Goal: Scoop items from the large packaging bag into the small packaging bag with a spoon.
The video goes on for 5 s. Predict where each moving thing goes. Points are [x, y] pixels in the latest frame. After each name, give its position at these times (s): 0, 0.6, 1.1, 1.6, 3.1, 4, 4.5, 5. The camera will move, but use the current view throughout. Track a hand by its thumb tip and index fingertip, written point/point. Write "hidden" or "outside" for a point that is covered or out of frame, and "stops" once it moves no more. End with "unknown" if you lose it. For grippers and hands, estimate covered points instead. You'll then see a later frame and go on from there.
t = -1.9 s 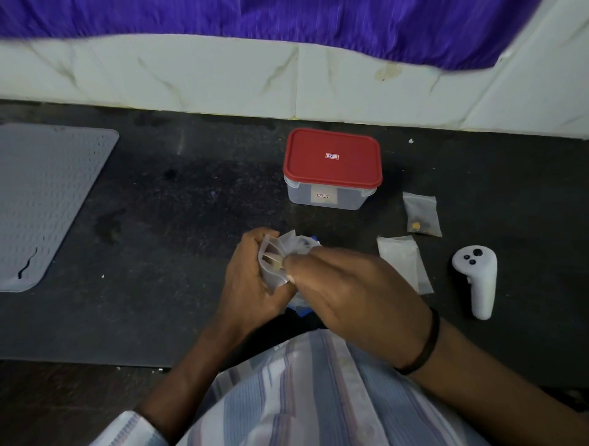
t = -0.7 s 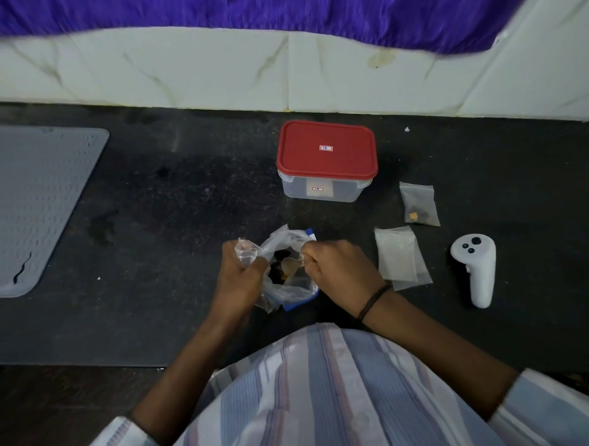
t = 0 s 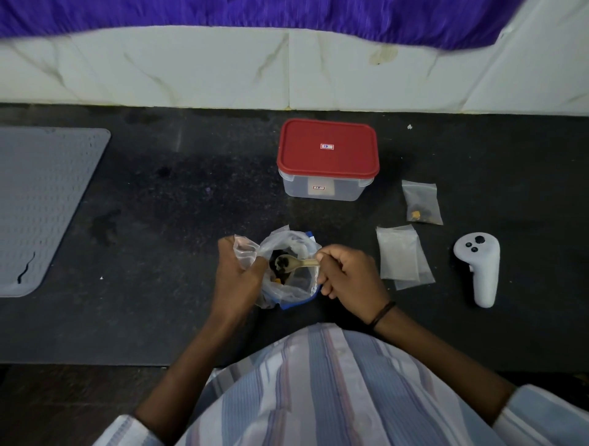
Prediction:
small wooden spoon: [304, 263] [325, 246] [279, 259] [309, 270] [302, 265] [317, 246] [281, 269] [300, 258]
small clear zip bag: [246, 251] [257, 250] [269, 255] [266, 257] [241, 252] [244, 252] [276, 257] [242, 255]
left hand: [262, 254]/[248, 241] [284, 254]/[256, 232] [290, 260]/[272, 240] [290, 265]/[265, 243] [267, 268]/[257, 248] [272, 252]/[245, 238] [290, 262]/[273, 242] [282, 257]/[247, 230]
right hand: [322, 255]/[312, 263] [367, 236]/[351, 243] [309, 260]/[297, 256] [317, 259]/[318, 266] [318, 256]/[309, 267] [358, 240]/[345, 244] [307, 268]/[300, 267] [326, 270]/[317, 264]

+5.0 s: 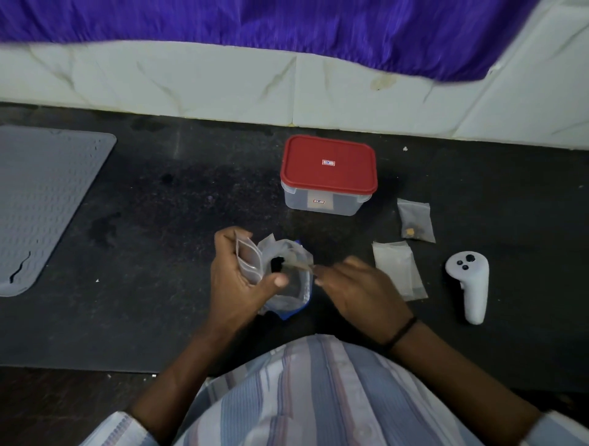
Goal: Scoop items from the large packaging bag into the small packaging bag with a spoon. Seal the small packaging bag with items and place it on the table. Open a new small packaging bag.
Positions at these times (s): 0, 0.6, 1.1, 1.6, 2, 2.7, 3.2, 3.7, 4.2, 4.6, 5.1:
small wooden spoon: [302, 267] [326, 275] stops
small clear zip bag: [249, 260] [326, 253] [393, 246] [416, 223] [412, 222] [418, 225] stops
small clear zip bag: [398, 268] [398, 268] [398, 268] [398, 268] [398, 268] [403, 257] [421, 258] [379, 246] [348, 241] [333, 240] [302, 242]
left hand: [287, 264]/[252, 237] [315, 210]/[318, 226] [390, 216]/[384, 231] [406, 202]/[402, 211] [409, 206]/[397, 207] [378, 253]/[381, 249] [393, 242]/[398, 240] [360, 255]/[362, 255] [327, 245]/[319, 255] [327, 256]/[318, 261] [313, 262]/[312, 221]
right hand: [325, 281]/[316, 274] [340, 248]/[337, 248] [423, 220]/[411, 228] [440, 201]/[436, 205] [435, 203]/[432, 204] [389, 286]/[387, 289] [413, 263]/[426, 248] [367, 253]/[365, 254] [349, 250]/[344, 254] [331, 249]/[330, 260] [293, 250]/[315, 268]

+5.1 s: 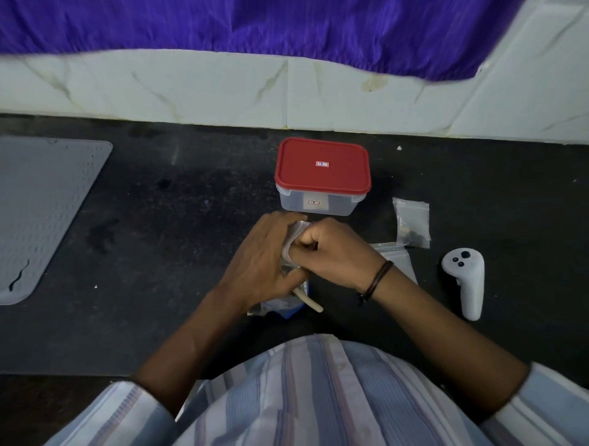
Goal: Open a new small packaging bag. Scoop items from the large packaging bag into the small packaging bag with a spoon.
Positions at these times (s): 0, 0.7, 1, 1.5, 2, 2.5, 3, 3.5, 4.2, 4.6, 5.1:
small wooden spoon: [303, 296] [303, 296] [303, 296] [303, 296] [293, 279] [292, 265] [292, 267] [299, 263] [291, 247] [268, 229] [290, 273]
large clear and blue packaging bag: [282, 296] [282, 296] [282, 296] [282, 296] [285, 280] [279, 272] [273, 268] [277, 268] [282, 276] [282, 276] [279, 269]
small clear zip bag: [294, 243] [283, 246] [280, 244] [253, 226] [256, 250] [238, 245] [229, 242] [236, 243] [268, 243] [266, 235] [247, 256]
left hand: [308, 262]/[305, 222] [299, 251]/[295, 224] [298, 256]/[295, 221] [269, 232]/[257, 217] [283, 260]/[255, 251] [260, 254]/[258, 243] [256, 258]/[257, 245] [261, 256]/[251, 244] [282, 248]/[267, 234] [283, 240]/[265, 225] [275, 263]/[243, 250]
right hand: [287, 252]/[309, 268] [281, 246]/[295, 264] [283, 244]/[281, 262] [300, 244]/[297, 242] [308, 306]/[295, 287] [301, 271]/[299, 272] [300, 273]/[291, 278] [315, 268]/[302, 263] [331, 246]/[312, 241] [317, 235]/[304, 225] [304, 263]/[303, 274]

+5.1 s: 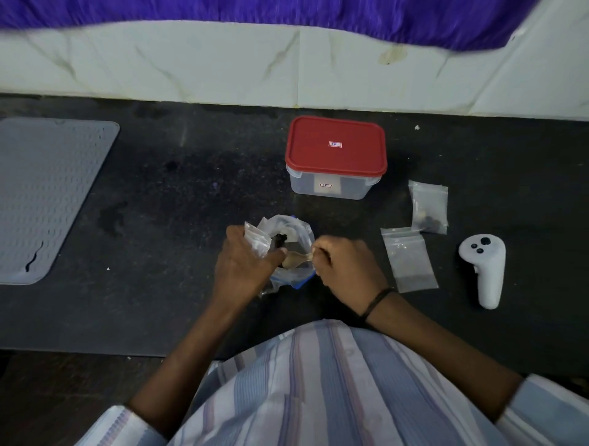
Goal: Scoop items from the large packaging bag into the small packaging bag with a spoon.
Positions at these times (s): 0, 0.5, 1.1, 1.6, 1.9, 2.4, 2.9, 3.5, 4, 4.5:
small wooden spoon: [302, 258] [300, 262] [322, 251] [302, 235] [276, 229] [303, 244] [294, 242] [300, 243] [315, 225] [283, 228]
large clear and blue packaging bag: [289, 254] [286, 254] [286, 252] [286, 252] [286, 252] [282, 248] [280, 246] [280, 248] [281, 242] [281, 242]
small clear zip bag: [257, 240] [252, 240] [241, 233] [273, 237] [267, 230] [251, 220] [250, 213] [241, 219] [242, 215] [276, 219]
left hand: [285, 248]/[252, 233] [272, 255]/[255, 235] [267, 239]/[242, 228] [286, 241]/[280, 229] [283, 231]/[267, 224] [279, 225]/[252, 214] [265, 231]/[258, 215] [258, 234]/[249, 220] [267, 222]/[239, 207] [292, 225]/[273, 206]
right hand: [315, 248]/[314, 259] [314, 251]/[310, 263] [347, 247]/[334, 250] [324, 221]/[313, 227] [307, 231]/[292, 230] [316, 237]/[315, 245] [306, 242]/[306, 252] [318, 244]/[307, 246] [340, 226]/[328, 228] [302, 234]/[298, 235]

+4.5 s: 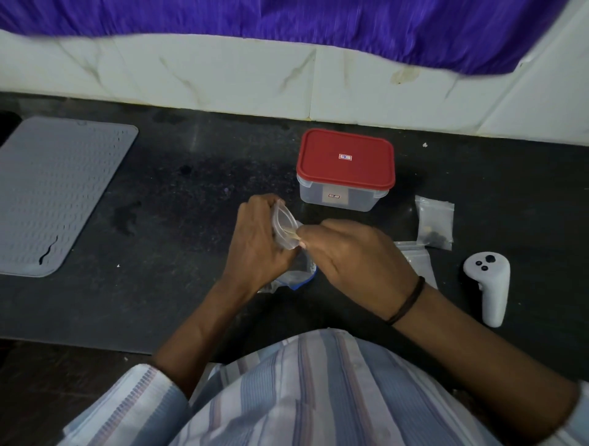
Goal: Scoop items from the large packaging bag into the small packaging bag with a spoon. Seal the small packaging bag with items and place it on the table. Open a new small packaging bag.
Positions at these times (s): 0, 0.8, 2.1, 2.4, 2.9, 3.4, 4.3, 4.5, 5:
small wooden spoon: [293, 235] [298, 262] [290, 256] stops
small clear zip bag: [285, 226] [263, 219] [438, 221] [431, 225] [433, 221] [441, 232] stops
small clear zip bag: [420, 264] [420, 264] [420, 264] [420, 264] [420, 264] [408, 270] [412, 270] [394, 261] [365, 263]
left hand: [301, 232]/[283, 213] [245, 191]/[262, 201] [433, 196]/[426, 211] [427, 203]/[418, 213] [411, 226]/[404, 230] [389, 247]/[390, 251] [425, 300]/[433, 244] [405, 281]/[409, 233] [377, 277]/[377, 228]
right hand: [311, 241]/[308, 242] [308, 282]/[304, 260] [467, 201]/[457, 216] [454, 206]/[450, 219] [459, 204]/[460, 209] [410, 274]/[409, 264] [411, 250]/[409, 256] [397, 251]/[386, 246] [364, 260]/[345, 266]

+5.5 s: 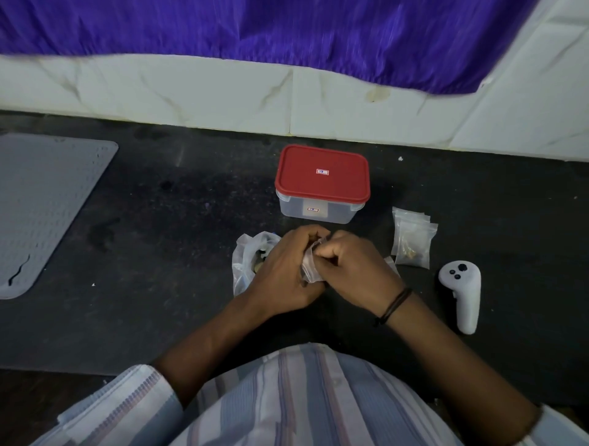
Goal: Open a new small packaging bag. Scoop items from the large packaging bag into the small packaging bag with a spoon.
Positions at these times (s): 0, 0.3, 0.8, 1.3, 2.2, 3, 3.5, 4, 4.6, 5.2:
small wooden spoon: [274, 273] [276, 275] [279, 278] [279, 271] [266, 292] [276, 272] [281, 280] [287, 282] [303, 264] [291, 260]
large clear and blue packaging bag: [253, 262] [253, 262] [253, 262] [266, 278] stops
small clear zip bag: [312, 263] [303, 264] [227, 232] [236, 248] [242, 244] [243, 250] [238, 247] [240, 246] [225, 245] [256, 257]
left hand: [323, 275]/[325, 240] [319, 275]/[319, 242] [246, 234]/[229, 228] [255, 256]/[232, 246] [252, 252]/[244, 234] [261, 263]/[233, 242] [265, 265]/[241, 242] [260, 267]/[247, 242] [254, 249]/[235, 226] [268, 265]/[259, 234]
right hand: [313, 257]/[323, 275] [304, 261]/[306, 279] [285, 296]/[296, 266] [296, 285]/[285, 270] [285, 305]/[281, 304] [290, 282]/[289, 284] [293, 282]/[288, 285] [302, 283]/[289, 281] [327, 265]/[312, 263] [304, 258]/[289, 254]

